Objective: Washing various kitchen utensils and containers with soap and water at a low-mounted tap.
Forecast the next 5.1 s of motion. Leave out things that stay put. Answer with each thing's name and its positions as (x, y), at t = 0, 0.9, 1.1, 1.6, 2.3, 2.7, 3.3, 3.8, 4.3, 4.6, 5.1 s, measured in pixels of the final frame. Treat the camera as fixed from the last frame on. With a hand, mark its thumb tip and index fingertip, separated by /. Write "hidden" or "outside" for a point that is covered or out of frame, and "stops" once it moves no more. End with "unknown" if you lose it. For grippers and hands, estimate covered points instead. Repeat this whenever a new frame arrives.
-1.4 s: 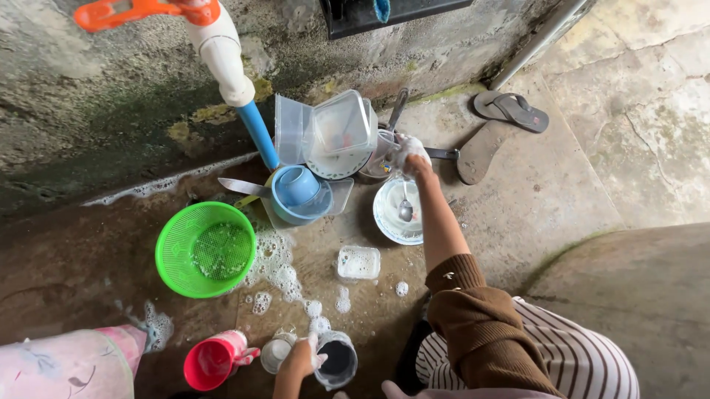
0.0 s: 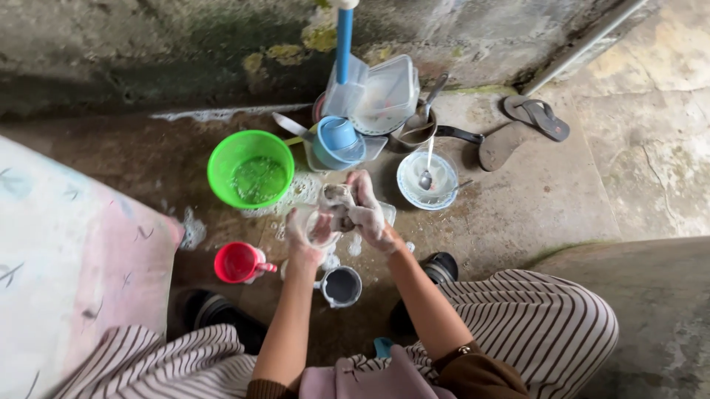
clear printed plastic cup: (333, 206) (317, 205) (314, 211) (328, 211) (327, 215) (346, 217) (332, 214) (329, 208) (337, 212) (332, 204) (342, 215)
foamy dish sponge: (362, 216) (341, 226) (339, 229) (345, 234) (338, 246) hidden hidden hidden (352, 232) (348, 225) hidden
left hand: (293, 204)/(316, 204) (295, 196)/(322, 192) (295, 199)/(319, 196) (323, 204)/(334, 204) (324, 197)/(326, 196) (336, 203)/(339, 194) (312, 198)/(330, 189) (318, 208)/(311, 188) (333, 206)/(347, 206) (321, 201)/(341, 197) (324, 208)/(335, 187)
right hand: (346, 217)/(345, 187) (326, 225)/(319, 219) (328, 227)/(331, 217) (331, 214)/(333, 212) (335, 226)/(329, 222) (342, 210)/(330, 204) (334, 235)/(328, 201) (341, 224)/(336, 210) (336, 247)/(334, 229) (332, 240)/(331, 223) (342, 238)/(335, 217)

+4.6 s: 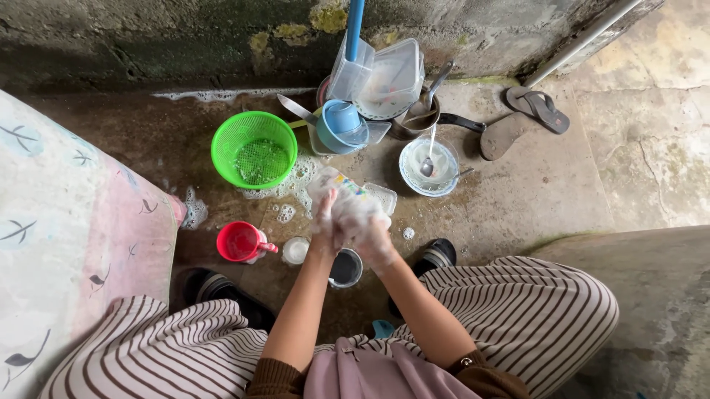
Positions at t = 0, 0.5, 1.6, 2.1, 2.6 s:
clear printed plastic cup: (338, 194) (349, 205) (343, 194) (332, 200) (327, 195)
foamy dish sponge: (355, 215) hidden (363, 207) (371, 195) hidden
left hand: (328, 191)/(347, 188) (333, 196)/(343, 177) (334, 183)/(352, 178) (319, 181)/(322, 180) (311, 185)/(316, 175)
right hand: (338, 230)/(338, 213) (349, 228)/(342, 207) (350, 184)/(353, 173) (359, 183)/(355, 175) (358, 192)/(339, 194)

